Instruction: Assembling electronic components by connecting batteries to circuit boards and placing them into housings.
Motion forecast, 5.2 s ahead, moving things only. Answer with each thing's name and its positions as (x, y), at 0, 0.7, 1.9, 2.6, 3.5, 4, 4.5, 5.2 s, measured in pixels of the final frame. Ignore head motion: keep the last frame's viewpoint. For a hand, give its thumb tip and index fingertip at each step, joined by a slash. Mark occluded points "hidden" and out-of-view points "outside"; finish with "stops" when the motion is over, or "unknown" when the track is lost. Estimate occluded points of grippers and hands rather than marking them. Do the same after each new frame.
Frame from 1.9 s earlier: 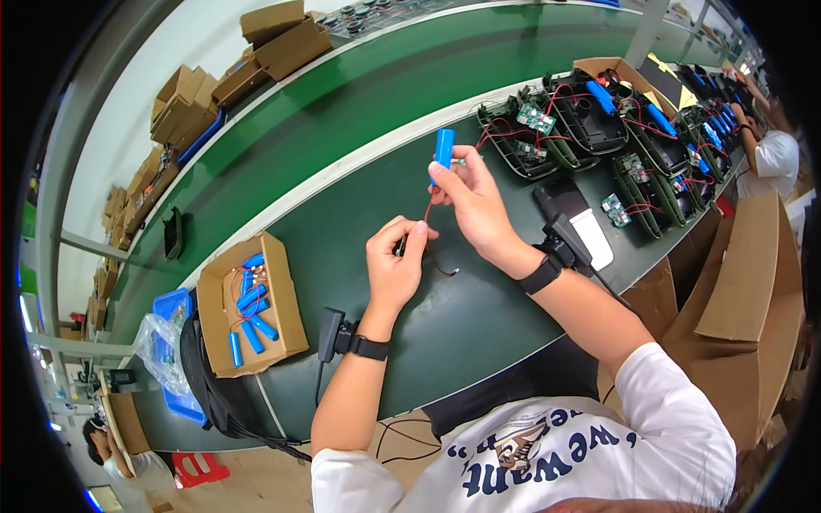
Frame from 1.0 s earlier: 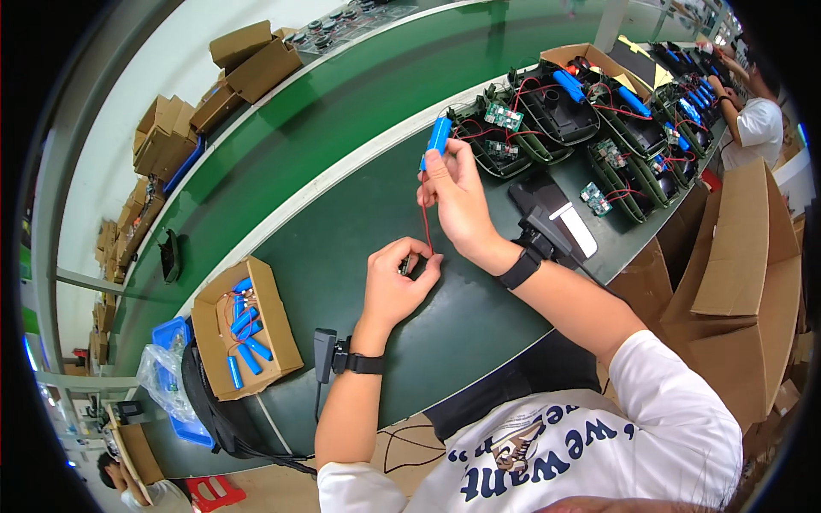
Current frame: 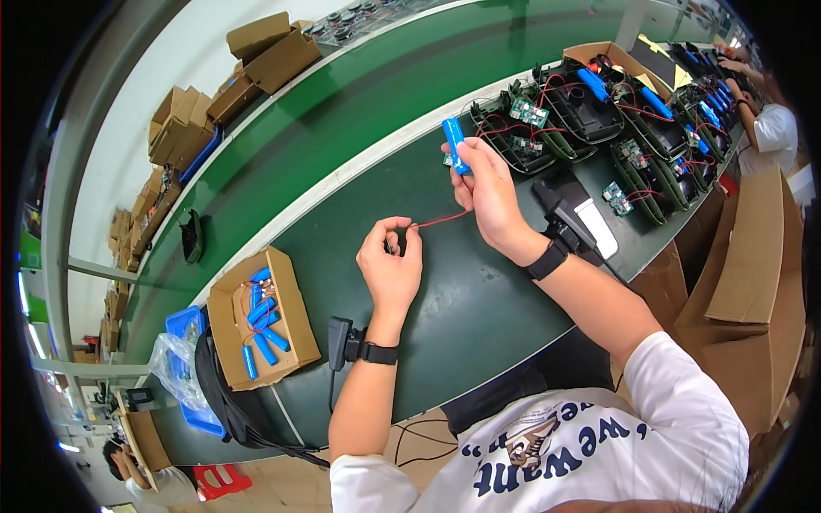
blue cylindrical battery with red lead: (457, 145) (432, 183) (406, 212) (434, 158) (438, 171) (440, 178) stops
dark green and black plastic housing: (191, 237) (191, 237) (200, 206) (350, 218) (418, 255) stops
left hand: (411, 228)/(407, 225) (354, 210)/(345, 218) (214, 217)/(203, 216) (412, 245)/(392, 250) (446, 179)/(423, 178) (229, 477)/(216, 470) unknown
right hand: (461, 144)/(444, 151) (433, 181)/(425, 189) (407, 223)/(410, 216) (433, 159)/(426, 160) (445, 158)/(428, 146) (437, 172)/(419, 162) stops

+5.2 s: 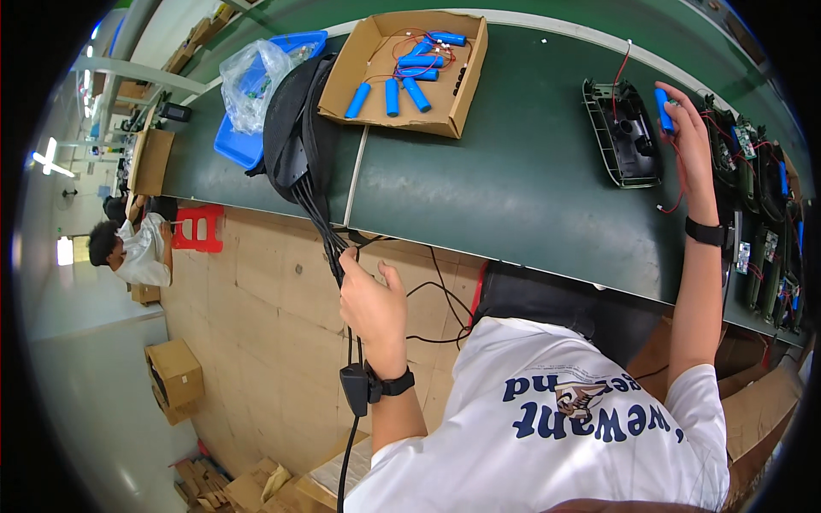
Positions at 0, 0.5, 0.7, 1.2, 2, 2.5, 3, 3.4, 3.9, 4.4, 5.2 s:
blue cylindrical battery with red lead: (665, 109) (665, 111) (670, 110) (670, 110) (650, 110) (634, 125) (637, 129) (639, 128) (643, 129) (646, 129) (655, 166)
dark green and black plastic housing: (622, 133) (622, 133) (622, 133) (622, 133) (622, 133) (624, 137) (625, 139) (620, 140) (622, 142) (620, 142) (616, 149)
left hand: (383, 260)/(358, 254) (389, 265)/(380, 276) (414, 213)/(404, 230) (653, 68)/(637, 67) (570, 41)/(557, 52) (598, 115)/(578, 96) (603, 111)/(584, 95) (601, 115)/(580, 102) stops
right hand: (668, 104)/(656, 87) (669, 105)/(657, 86) (673, 104)/(662, 84) (672, 102)/(664, 83) (646, 109)/(646, 85) (635, 125)/(630, 103) (634, 130)/(646, 132) (636, 139)/(650, 140) (644, 138)/(651, 136) (648, 138)/(653, 136) (679, 196)/(667, 168)

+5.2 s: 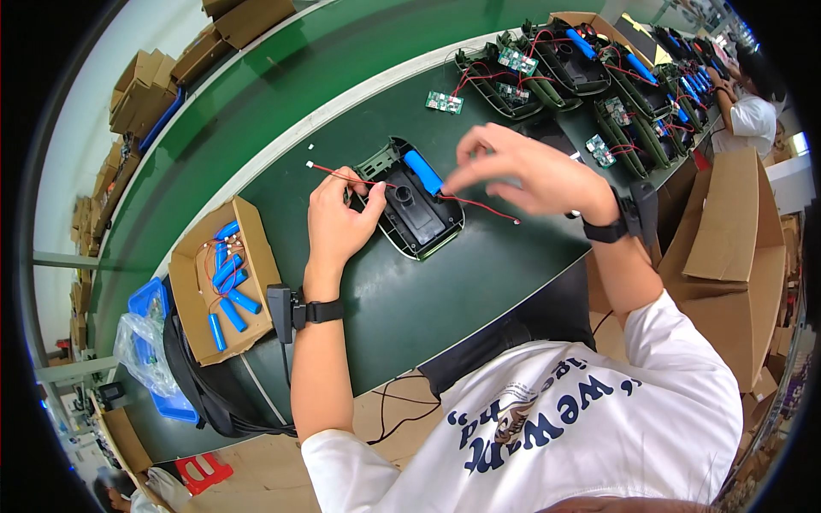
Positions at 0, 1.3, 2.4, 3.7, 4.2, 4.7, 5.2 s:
small green circuit board: hidden (354, 201) (367, 209) (377, 197) (378, 184) (394, 201) (396, 218)
left hand: (378, 185)/(358, 193) (345, 197)/(358, 167) (337, 194)/(370, 197) (378, 204)/(367, 183) (378, 204)/(356, 176) (381, 215)/(373, 191) (387, 217)/(387, 200)
right hand: (489, 189)/(454, 186) (413, 174)/(400, 174) (403, 202)/(395, 193) (408, 200)/(406, 191) (406, 195)/(407, 189) (420, 196)/(404, 187) (422, 217)/(410, 209)

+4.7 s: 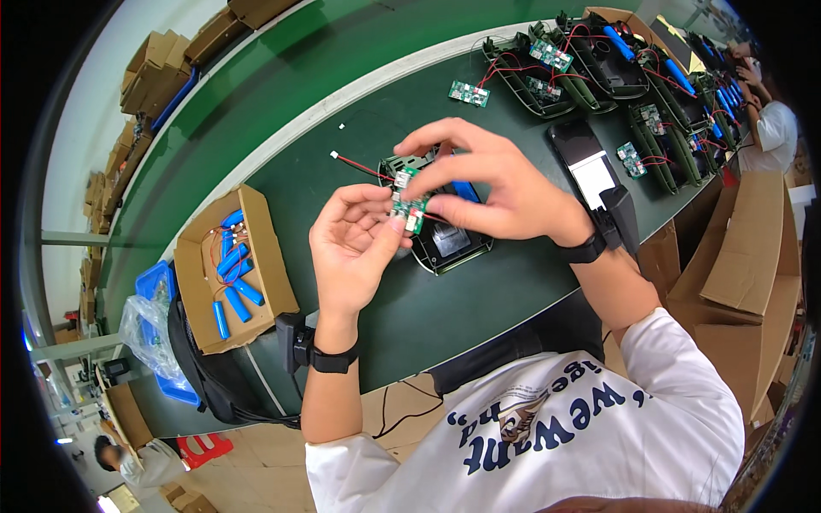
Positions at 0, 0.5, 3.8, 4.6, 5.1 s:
small green circuit board: (409, 201) (410, 219) (424, 209) (332, 188) (355, 177)
left hand: (394, 214)/(387, 187) (401, 216)/(401, 197) (401, 218)/(400, 208) (320, 205)/(313, 200) (357, 195)/(338, 188)
right hand: (438, 199)/(420, 188) (439, 220)/(426, 212) unknown

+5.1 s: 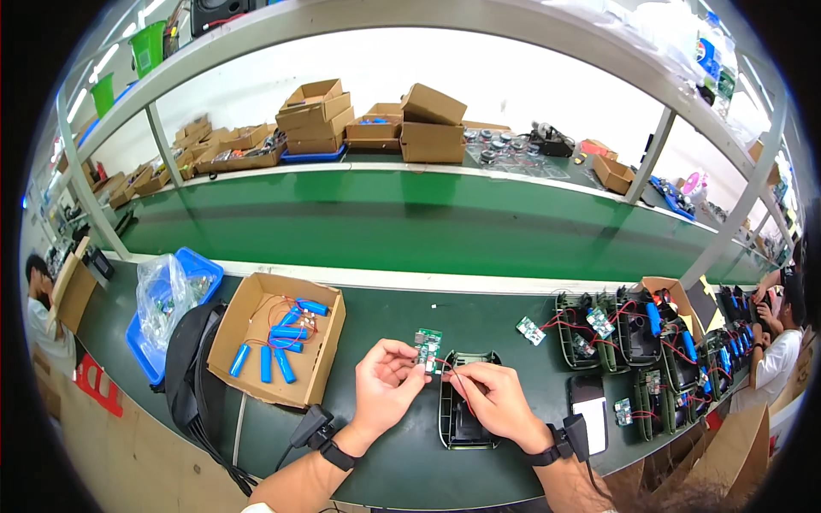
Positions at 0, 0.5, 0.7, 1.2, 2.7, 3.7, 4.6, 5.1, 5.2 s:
small green circuit board: (427, 351) (440, 366) (440, 367) (441, 368) (452, 374) (454, 394) (440, 366) (434, 369) (432, 372)
left hand: (421, 364)/(411, 351) (432, 385)/(422, 360) (432, 384)/(426, 360) (432, 385)/(428, 365) (438, 390)/(441, 369) (445, 394)/(451, 383) (428, 372)/(439, 349) (432, 376)/(444, 365) (434, 377)/(442, 366)
right hand: (454, 375)/(447, 372) (452, 385)/(449, 377) (454, 385)/(451, 374) (452, 388)/(459, 380) (465, 395)/(466, 384) (464, 405)/(462, 394) (485, 356)/(478, 341) (504, 345)/(510, 335) (502, 352)/(510, 342)

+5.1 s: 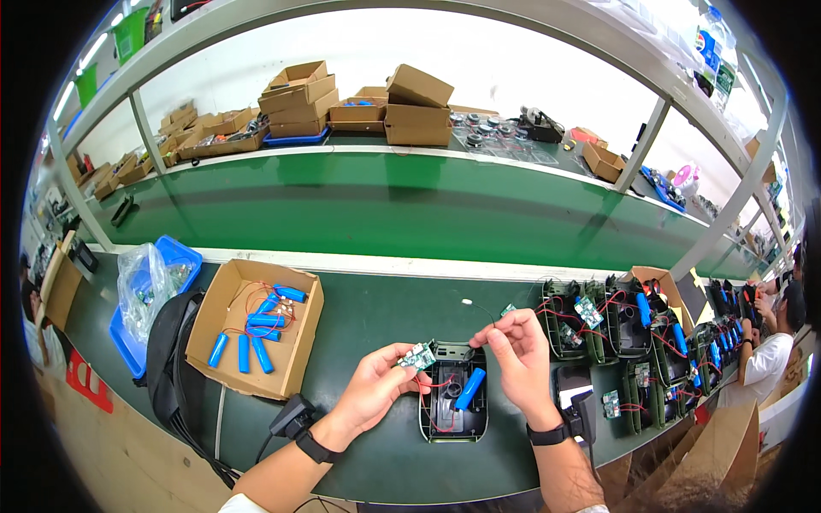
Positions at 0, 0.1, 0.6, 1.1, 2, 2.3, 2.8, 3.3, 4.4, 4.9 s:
small green circuit board: (417, 359) (415, 362) (426, 373) (426, 375) (428, 372) (434, 376) (440, 372) (433, 374) (422, 369) (395, 330)
left hand: (414, 366)/(427, 354) (417, 367)/(425, 355) (418, 372)/(422, 354) (421, 374)/(425, 355) (422, 372)/(418, 357) (426, 375)/(424, 361) (426, 381)/(425, 370) (424, 373)/(426, 363) (414, 362)/(417, 353) (388, 336)/(381, 318)
right hand: (490, 335)/(496, 324) (487, 342)/(495, 332) (451, 377)/(454, 370) (450, 382)/(454, 379) (452, 383)/(451, 377) (455, 384)/(455, 373) (448, 381)/(462, 376) (452, 377)/(454, 364) (478, 353)/(475, 333) (431, 399)/(470, 328)

